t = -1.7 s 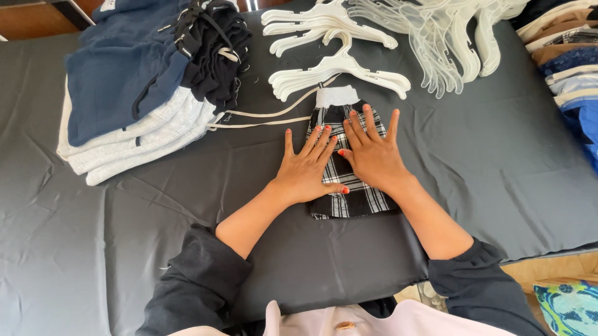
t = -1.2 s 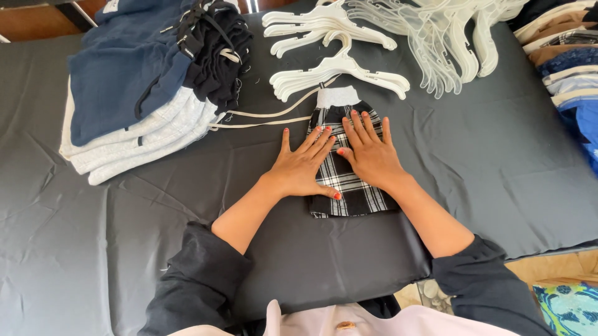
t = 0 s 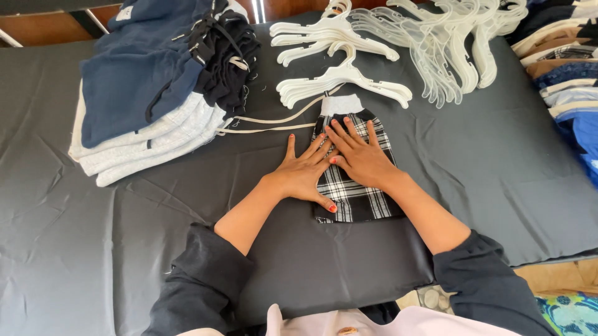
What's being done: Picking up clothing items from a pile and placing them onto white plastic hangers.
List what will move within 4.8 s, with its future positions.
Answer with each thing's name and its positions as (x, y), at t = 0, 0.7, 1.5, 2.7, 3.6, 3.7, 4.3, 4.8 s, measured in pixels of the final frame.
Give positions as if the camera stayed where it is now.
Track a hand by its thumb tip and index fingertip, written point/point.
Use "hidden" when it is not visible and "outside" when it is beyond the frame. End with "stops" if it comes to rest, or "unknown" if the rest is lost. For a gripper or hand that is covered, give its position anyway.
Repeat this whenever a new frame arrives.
black and white plaid shorts: (353, 165) (353, 165) (352, 164) (338, 161) stops
left hand: (340, 214)/(338, 149) (343, 210)/(341, 147) (338, 146)/(329, 127) (345, 182)/(337, 138) (340, 185)/(334, 138) stops
right hand: (329, 159)/(327, 130) (376, 138)/(389, 139) (358, 136)/(353, 135) (336, 162)/(337, 128) (351, 150)/(368, 118) (333, 171)/(344, 137) (383, 157)/(390, 130) (347, 196)/(345, 162)

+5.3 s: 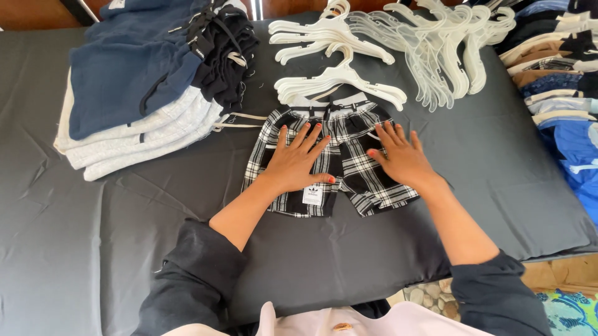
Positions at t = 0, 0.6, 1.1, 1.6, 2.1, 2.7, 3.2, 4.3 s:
white plastic hanger: (343, 74) (343, 74) (343, 74) (343, 74) (343, 74) (343, 74) (345, 69) (367, 52)
left hand: (334, 181)/(328, 138) (327, 177)/(328, 145) (283, 140)/(284, 125) (303, 111)/(292, 94) (307, 120)/(310, 109) (305, 122)/(318, 118) (307, 124)/(316, 116) (309, 122)/(310, 112)
right hand: (369, 152)/(377, 127) (332, 145)/(331, 121) (332, 144)/(331, 121) (331, 146)/(332, 124) (331, 147)/(333, 123) (366, 105)/(365, 98) (351, 88)/(361, 67) (369, 74)/(387, 54)

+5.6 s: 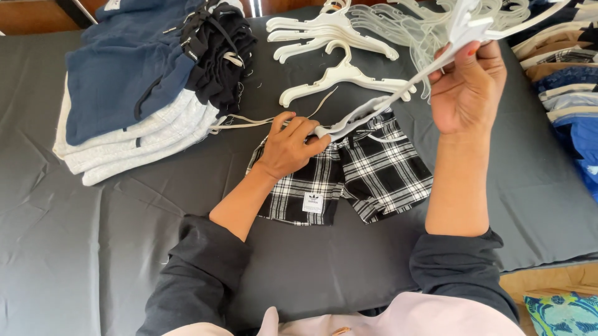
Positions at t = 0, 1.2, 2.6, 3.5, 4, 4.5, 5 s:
black and white plaid shorts: (340, 165) (337, 164) (317, 164) (339, 146) (358, 145) (353, 150) (343, 157)
white plastic hanger: (462, 39) (375, 76) (355, 82) (376, 70) (399, 71) (410, 73) (391, 93)
left hand: (308, 130)/(325, 139) (299, 118)/(312, 122) (282, 103)/(283, 104) (302, 104)/(297, 98) (310, 119)/(322, 111) (311, 133)/(296, 131) (275, 127)/(270, 136)
right hand: (464, 38)/(467, 40) (381, 81)/(389, 68) (363, 88)/(367, 85) (385, 72)/(402, 86) (412, 71)/(431, 85) (426, 75)/(436, 75) (407, 89)/(409, 90)

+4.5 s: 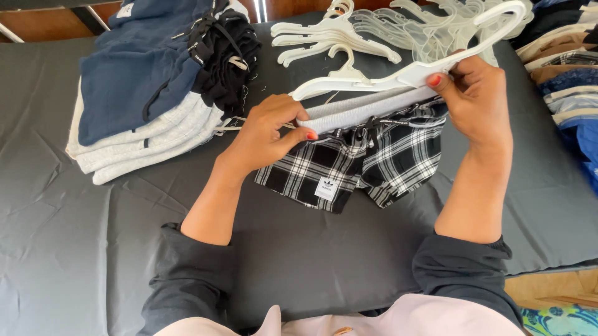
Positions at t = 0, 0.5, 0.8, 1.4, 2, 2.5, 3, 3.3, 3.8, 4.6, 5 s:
black and white plaid shorts: (357, 149) (347, 156) (348, 158) (344, 161) (341, 149) (334, 135) (332, 133) (332, 135) (334, 140) (328, 148) (356, 120)
white plastic hanger: (414, 74) (395, 93) (381, 104) (363, 105) (344, 78) (327, 65) (325, 62) (325, 63) (332, 70) (335, 82) (386, 44)
left hand: (315, 132)/(301, 130) (280, 124)/(275, 134) (304, 113)/(298, 127) (321, 130)/(309, 79) (301, 119)/(301, 100) (289, 105)/(289, 87) (289, 107)/(288, 89) (289, 107)/(288, 89) (295, 110)/(293, 91) (296, 101)/(292, 104) (297, 112)/(273, 62)
right hand: (430, 76)/(441, 76) (411, 89)/(414, 91) (388, 107)/(384, 101) (375, 97)/(381, 107) (408, 73)/(400, 55) (404, 94)/(413, 81) (423, 72)/(415, 78) (402, 93)/(414, 93) (392, 97)/(405, 78) (365, 114)/(369, 93) (410, 79)/(422, 63)

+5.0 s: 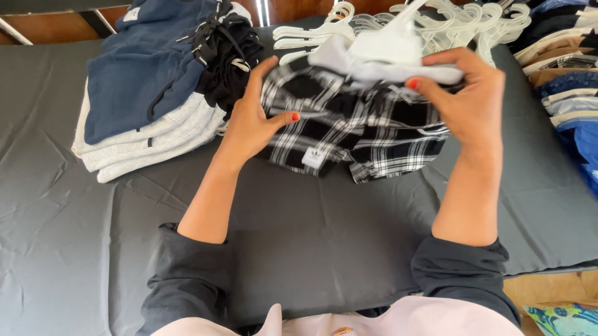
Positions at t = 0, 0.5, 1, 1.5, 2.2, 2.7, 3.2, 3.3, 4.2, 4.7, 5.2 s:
black and white plaid shorts: (359, 119) (395, 84) (400, 88) (415, 101) (457, 140) (543, 155) (595, 196) outside outside outside outside
white plastic hanger: (388, 45) (482, 12) (487, 14) (505, 35) (572, 83) outside outside outside outside stops
left hand: (300, 112)/(276, 63) (279, 94)/(285, 79) (279, 89)/(281, 89) (304, 104)/(309, 104) (356, 132)/(365, 129) (441, 127)/(445, 119) (536, 144)/(548, 135) (579, 151)/(593, 135) (528, 192)/(535, 167) (519, 198)/(527, 178) (514, 198)/(528, 190)
right hand: (412, 80)/(424, 63) (483, 43)/(511, 32) (480, 50)/(506, 45) (474, 103)/(504, 72) (533, 123)/(556, 114) outside outside outside (535, 189)/(541, 166) outside outside

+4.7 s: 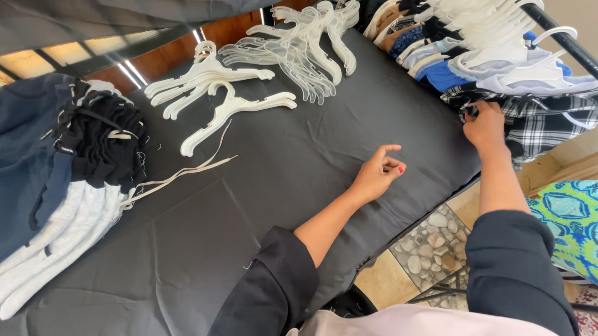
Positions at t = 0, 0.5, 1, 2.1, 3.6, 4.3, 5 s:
black and white plaid shorts: (528, 119) (523, 109) (514, 110) (512, 100) (521, 97) (519, 102) (519, 107)
white plastic hanger: (537, 73) (537, 73) (538, 68) (523, 54) (521, 44) (527, 53) (518, 57)
left hand: (401, 169)/(400, 150) (398, 171)/(405, 159) (398, 173)/(406, 162) (399, 174)/(409, 165) stops
right hand: (472, 117)/(467, 104) (467, 110)/(484, 117) (533, 73)/(584, 68) (509, 45)/(562, 37) (483, 33)/(489, 54) (476, 64)/(478, 66) (497, 61)/(555, 50)

